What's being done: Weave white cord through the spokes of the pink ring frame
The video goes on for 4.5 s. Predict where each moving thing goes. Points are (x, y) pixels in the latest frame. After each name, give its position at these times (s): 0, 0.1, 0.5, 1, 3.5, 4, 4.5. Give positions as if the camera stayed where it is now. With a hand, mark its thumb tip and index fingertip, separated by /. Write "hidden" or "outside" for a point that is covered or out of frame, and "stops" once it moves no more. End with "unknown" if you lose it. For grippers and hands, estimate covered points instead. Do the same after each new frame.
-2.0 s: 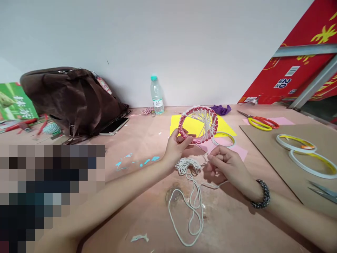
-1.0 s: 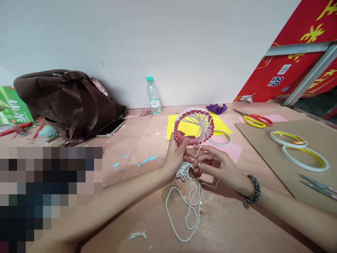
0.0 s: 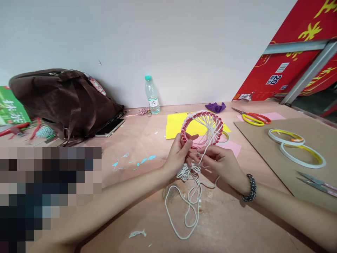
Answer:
pink woven ring frame: (202, 130) (203, 131) (203, 130) (209, 134) (201, 129) (202, 128) (197, 127)
left hand: (194, 140)/(192, 139) (195, 142)/(193, 137) (199, 145)/(197, 141) (199, 146)/(200, 141) (196, 142)/(194, 142) (197, 144)/(195, 141) (195, 141)/(194, 140)
right hand: (200, 155)/(197, 155) (200, 155)/(197, 155) (206, 151)/(204, 152) (200, 156)/(199, 143) unknown

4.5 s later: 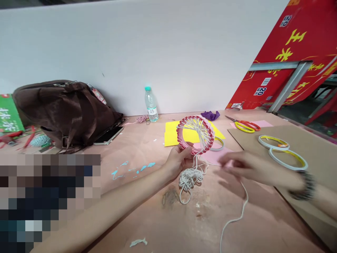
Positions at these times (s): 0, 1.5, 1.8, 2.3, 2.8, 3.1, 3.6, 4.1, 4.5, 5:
pink woven ring frame: (195, 135) hidden (197, 125) (195, 124) (196, 125) (197, 118) (223, 66) (220, 99) (212, 97) (209, 110)
white cord: hidden (188, 172) (189, 160) (201, 146) (195, 154) (194, 152) (208, 156) (202, 183) (199, 179) (195, 176)

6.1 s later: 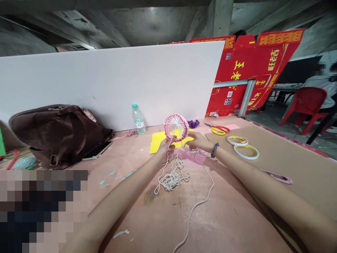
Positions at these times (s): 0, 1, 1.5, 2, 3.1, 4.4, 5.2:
pink woven ring frame: (176, 128) (176, 134) (176, 135) (179, 136) (174, 132) stops
white cord: (173, 177) (173, 180) (174, 180) (174, 179) (181, 164) (182, 165) (177, 167)
left hand: (175, 136)/(175, 138) (173, 142)/(173, 144) (172, 142)/(172, 145) (175, 144)/(175, 146) (170, 139)/(172, 143) stops
right hand: (184, 141)/(183, 139) (188, 145)/(187, 143) (197, 137)/(197, 132) (187, 145)/(186, 142) (201, 132)/(201, 135) (203, 137)/(200, 138) (186, 143)/(184, 139)

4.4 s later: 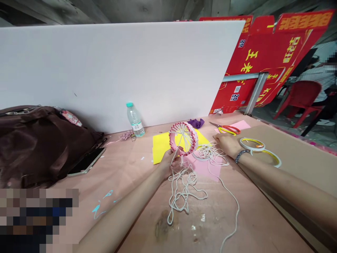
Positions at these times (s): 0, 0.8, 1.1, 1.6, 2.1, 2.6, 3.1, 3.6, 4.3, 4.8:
white cord: (193, 176) (189, 180) (193, 175) (193, 177) (186, 180) (187, 178) (186, 177) (186, 176) (209, 156) (203, 158)
right hand: (214, 142)/(211, 143) (197, 151)/(194, 146) (206, 143)/(207, 149) (196, 153)/(196, 157) (193, 157)/(193, 158) (187, 163)/(185, 159) (198, 153)/(194, 151) (190, 160)/(185, 151) (208, 141)/(202, 131) (202, 153)/(196, 150)

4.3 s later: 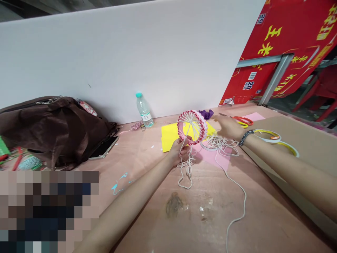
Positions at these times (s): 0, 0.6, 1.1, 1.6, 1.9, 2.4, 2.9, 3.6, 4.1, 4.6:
pink woven ring frame: (192, 127) (192, 128) (193, 129) (191, 128) (190, 128) (189, 126) (190, 127) (189, 127) (193, 130) (202, 138)
white cord: (216, 145) (210, 147) (210, 143) (214, 145) (209, 147) (216, 143) (216, 143) (223, 137) stops
left hand: (188, 138)/(189, 140) (188, 139)/(191, 141) (189, 140)/(190, 142) (187, 139)/(189, 141) (185, 139)/(188, 141) (184, 138)/(187, 140) (186, 138)/(189, 140) (187, 138)/(188, 139) (193, 141)/(189, 140) (197, 149)/(194, 148)
right hand: (216, 131)/(210, 121) (209, 142)/(204, 139) (212, 144)/(206, 139) (217, 133)/(213, 130) (205, 136)/(205, 138) (192, 142)/(188, 143) (221, 128)/(217, 123) (214, 136)/(211, 133) unknown

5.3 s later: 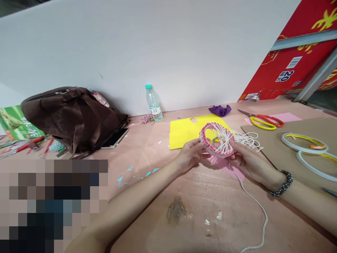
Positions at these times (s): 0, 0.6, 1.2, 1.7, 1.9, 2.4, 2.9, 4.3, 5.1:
pink woven ring frame: (217, 140) (218, 140) (217, 139) (217, 140) (217, 140) (217, 139) (216, 140) (209, 152) (211, 153)
left hand: (205, 145)/(209, 141) (208, 147)/(207, 138) (208, 147)/(206, 138) (208, 147)/(206, 138) (207, 147)/(206, 138) (206, 145)/(208, 139) (205, 146)/(207, 139) (194, 133)/(197, 151) (200, 139)/(195, 153)
right hand: (229, 143)/(229, 147) (229, 143)/(230, 148) (228, 143)/(229, 148) (228, 144)/(229, 149) (228, 143)/(229, 148) (229, 143)/(229, 147) (227, 144)/(229, 149) (218, 161)/(216, 151) (218, 161)/(216, 149)

